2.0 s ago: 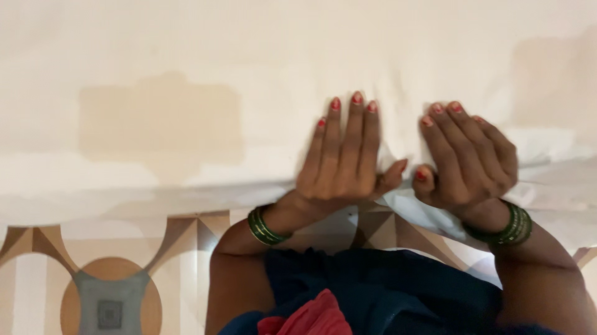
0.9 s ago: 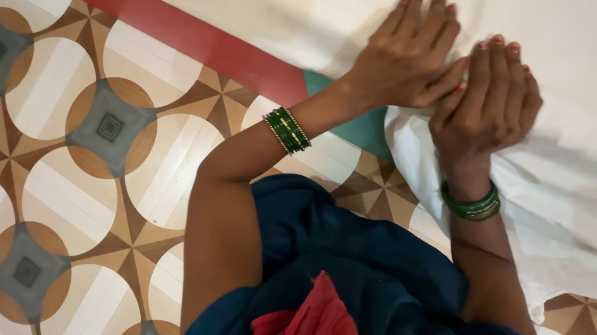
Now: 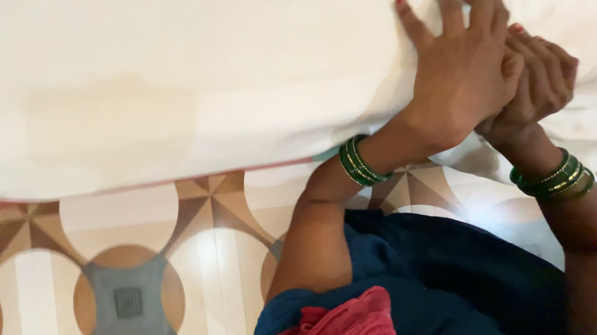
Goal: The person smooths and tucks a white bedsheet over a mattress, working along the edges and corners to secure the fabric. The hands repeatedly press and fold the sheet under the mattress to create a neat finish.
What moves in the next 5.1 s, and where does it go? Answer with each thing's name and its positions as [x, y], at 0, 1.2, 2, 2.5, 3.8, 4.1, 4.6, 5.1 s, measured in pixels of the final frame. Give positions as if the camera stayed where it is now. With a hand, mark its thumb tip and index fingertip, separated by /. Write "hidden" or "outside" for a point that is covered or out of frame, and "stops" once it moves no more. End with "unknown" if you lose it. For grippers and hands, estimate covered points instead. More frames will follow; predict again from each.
white bedsheet: [280, 84] [333, 47] [284, 67] [301, 59] [309, 78] [303, 73] [286, 78] [274, 83]
left hand: [507, 57]/[492, 3] [558, 41]/outside [533, 32]/outside [530, 37]/outside [494, 49]/[484, 15] [481, 48]/[478, 10] [482, 43]/[515, 22] [476, 45]/[509, 20]
right hand: [469, 80]/[495, 44] [562, 54]/[558, 16] [528, 47]/[526, 15] [523, 51]/[523, 17] [397, 136]/[392, 128] [408, 137]/[389, 126] [405, 140]/[419, 104] [427, 120]/[441, 94]

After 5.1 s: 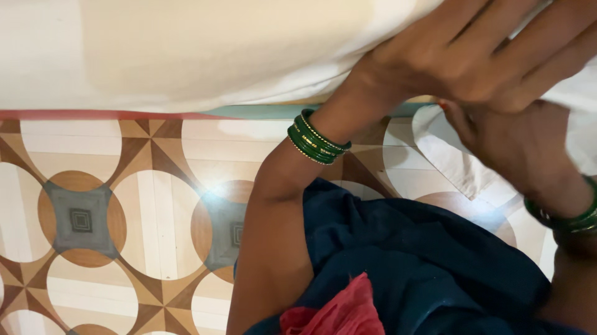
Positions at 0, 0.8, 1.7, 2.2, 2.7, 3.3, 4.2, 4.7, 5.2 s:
white bedsheet: [271, 51] [273, 53] [276, 54] [297, 42] [282, 30] outside [303, 25] [211, 23] [253, 16]
left hand: [540, 20]/outside [571, 44]/outside [549, 48]/outside [592, 36]/[547, 1] outside outside outside outside outside
right hand: [447, 104]/[469, 74] [407, 126]/[435, 82] [427, 152]/[436, 129] [548, 55]/outside unknown

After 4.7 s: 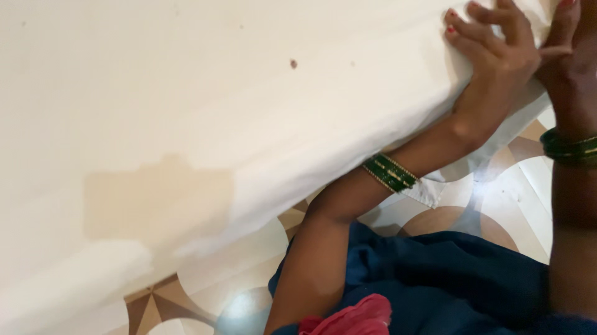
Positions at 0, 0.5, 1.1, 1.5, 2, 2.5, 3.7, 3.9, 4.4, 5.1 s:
white bedsheet: [243, 107] [272, 97] [377, 84] [358, 88] [346, 94] [335, 96] [374, 54] [361, 54] [328, 77] [362, 67]
left hand: [563, 46]/outside [551, 67]/outside [520, 85]/[560, 22] [496, 85]/[520, 28] [517, 70]/[520, 20] [513, 69]/[513, 24] [537, 53]/[518, 17] [548, 50]/[527, 15] [524, 52]/[513, 18] [532, 66]/[525, 12]

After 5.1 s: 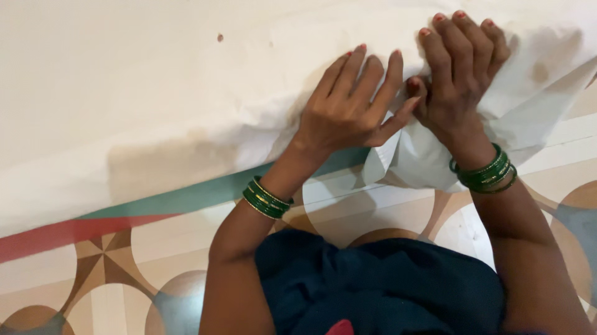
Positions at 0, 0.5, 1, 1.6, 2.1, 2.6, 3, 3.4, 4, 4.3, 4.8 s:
white bedsheet: [271, 88] [276, 85] [278, 76] [219, 103] [183, 98] [186, 81] [251, 87] [283, 52] [248, 73] [255, 78] [255, 86]
left hand: [413, 92]/[400, 43] [422, 78]/[382, 24] [416, 85]/[380, 29] [399, 88]/[368, 40] [377, 73]/[349, 37] [362, 40]/[337, 21] [392, 51]/[358, 23] [413, 70]/[380, 22] [393, 69]/[367, 24] [391, 67]/[370, 22] [398, 71]/[363, 26]
right hand: [416, 77]/[425, 29] [409, 71]/[418, 29] [420, 58]/[422, 45] [441, 52]/[437, 43] unknown

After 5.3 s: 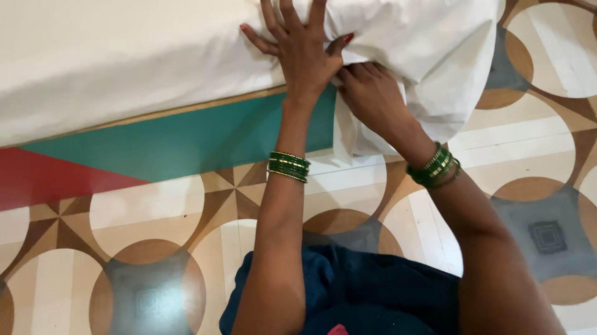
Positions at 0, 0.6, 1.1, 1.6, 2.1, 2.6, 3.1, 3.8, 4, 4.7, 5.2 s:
white bedsheet: [243, 56] [241, 45] [239, 49] [245, 44] [244, 29] [250, 14] [246, 37] [199, 23] [201, 22] [229, 8] [219, 18]
left hand: [346, 32]/outside [350, 30]/outside [343, 30]/outside [344, 29]/outside [347, 32]/outside [361, 45]/outside [365, 63]/outside [245, 18]/outside [281, 27]/outside [357, 46]/[338, 13] [368, 55]/[349, 12]
right hand: [340, 84]/[342, 69] [377, 67]/[369, 56] [349, 87]/[359, 64] [359, 77]/[372, 61] [348, 99]/[350, 81] [361, 85]/[361, 67] [412, 49]/[423, 40] [362, 65]/[392, 4] [360, 68]/outside [412, 13]/[419, 0] [432, 17]/[417, 1]

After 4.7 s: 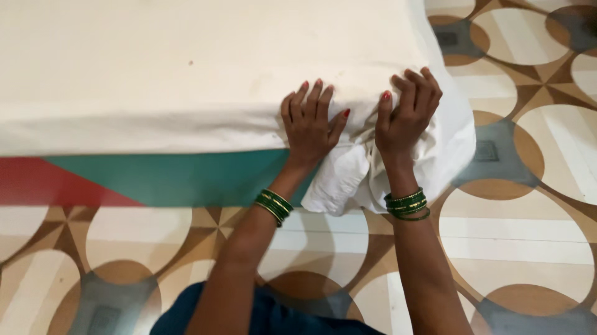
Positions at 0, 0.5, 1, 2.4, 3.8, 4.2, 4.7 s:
white bedsheet: [243, 79] [233, 86] [197, 61] [239, 87] [202, 76] [213, 74] [210, 79]
left hand: [344, 112]/[328, 87] [353, 119]/[335, 87] [347, 129]/[329, 90] [351, 105]/[316, 101] [341, 106]/[313, 86] [340, 98]/[313, 83] [338, 92]/[312, 84]
right hand: [384, 92]/[392, 82] [399, 96]/[390, 83] [383, 97]/[381, 90] [350, 110]/[345, 106] [317, 185]/[306, 148] [308, 187]/[305, 149] [309, 182]/[309, 154]

